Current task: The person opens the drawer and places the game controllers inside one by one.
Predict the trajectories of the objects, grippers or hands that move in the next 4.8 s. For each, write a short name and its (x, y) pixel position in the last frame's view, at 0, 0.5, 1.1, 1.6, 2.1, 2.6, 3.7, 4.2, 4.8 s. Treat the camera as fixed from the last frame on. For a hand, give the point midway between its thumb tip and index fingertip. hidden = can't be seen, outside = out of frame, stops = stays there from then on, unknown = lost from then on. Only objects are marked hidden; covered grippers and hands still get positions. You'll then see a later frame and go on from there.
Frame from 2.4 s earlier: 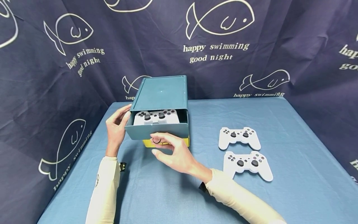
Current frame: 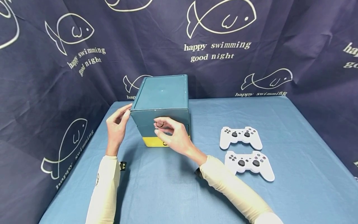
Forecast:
teal drawer with ring pull: (150, 132) (150, 132) (150, 132) (150, 132) (150, 132) (150, 132) (162, 130) (162, 131) (161, 134)
right hand: (158, 127) (158, 126) (165, 127) (171, 133) (170, 138) (166, 142) (163, 143) (163, 144) (162, 148)

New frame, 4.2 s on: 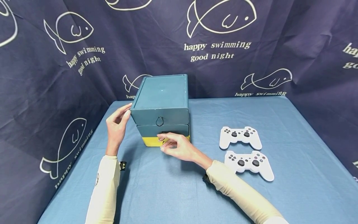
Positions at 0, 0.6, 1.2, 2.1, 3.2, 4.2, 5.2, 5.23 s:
teal drawer with ring pull: (163, 131) (162, 134) (161, 138) (161, 143) (159, 149) stops
right hand: (163, 144) (162, 148) (162, 154) (160, 163) (159, 174) (160, 178) (175, 182) (176, 182)

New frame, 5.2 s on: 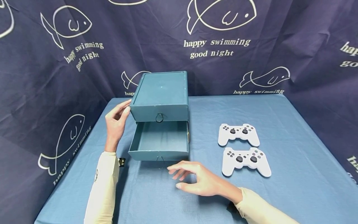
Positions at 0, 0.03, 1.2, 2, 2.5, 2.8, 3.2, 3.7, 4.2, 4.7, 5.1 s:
right hand: (175, 178) (176, 178) (210, 160) (235, 146) (251, 139) (257, 136) (262, 132) (261, 128) (260, 128) (258, 129) (257, 131)

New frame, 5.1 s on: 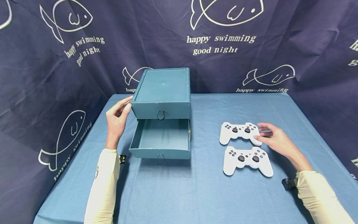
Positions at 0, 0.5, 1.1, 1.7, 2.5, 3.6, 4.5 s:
white game controller: (241, 131) (241, 131) (240, 131) (241, 131) (240, 131) (240, 129) (233, 130)
right hand: (260, 130) (258, 132) (257, 133) (256, 133) (256, 132) (256, 132) (251, 131)

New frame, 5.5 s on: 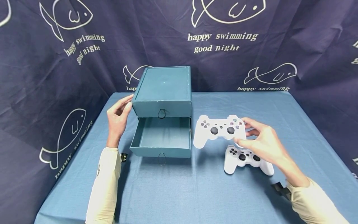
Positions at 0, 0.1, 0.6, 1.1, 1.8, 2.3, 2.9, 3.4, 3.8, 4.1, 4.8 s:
white game controller: (222, 129) (219, 129) (208, 128) (195, 126) (183, 126) (178, 130) (173, 128) (169, 126) (167, 125) stops
right hand: (240, 130) (238, 130) (226, 129) (214, 127) (203, 126) (199, 129) (194, 127) (190, 125) (189, 125) (187, 124) (185, 124)

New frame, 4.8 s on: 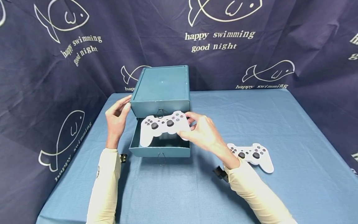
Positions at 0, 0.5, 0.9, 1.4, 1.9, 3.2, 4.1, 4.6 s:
white game controller: (163, 124) (162, 127) (163, 129) (162, 130) (161, 131) (159, 132) (159, 137) (159, 137)
right hand: (183, 124) (181, 126) (181, 129) (180, 130) (178, 131) (178, 130) (177, 131) (180, 135)

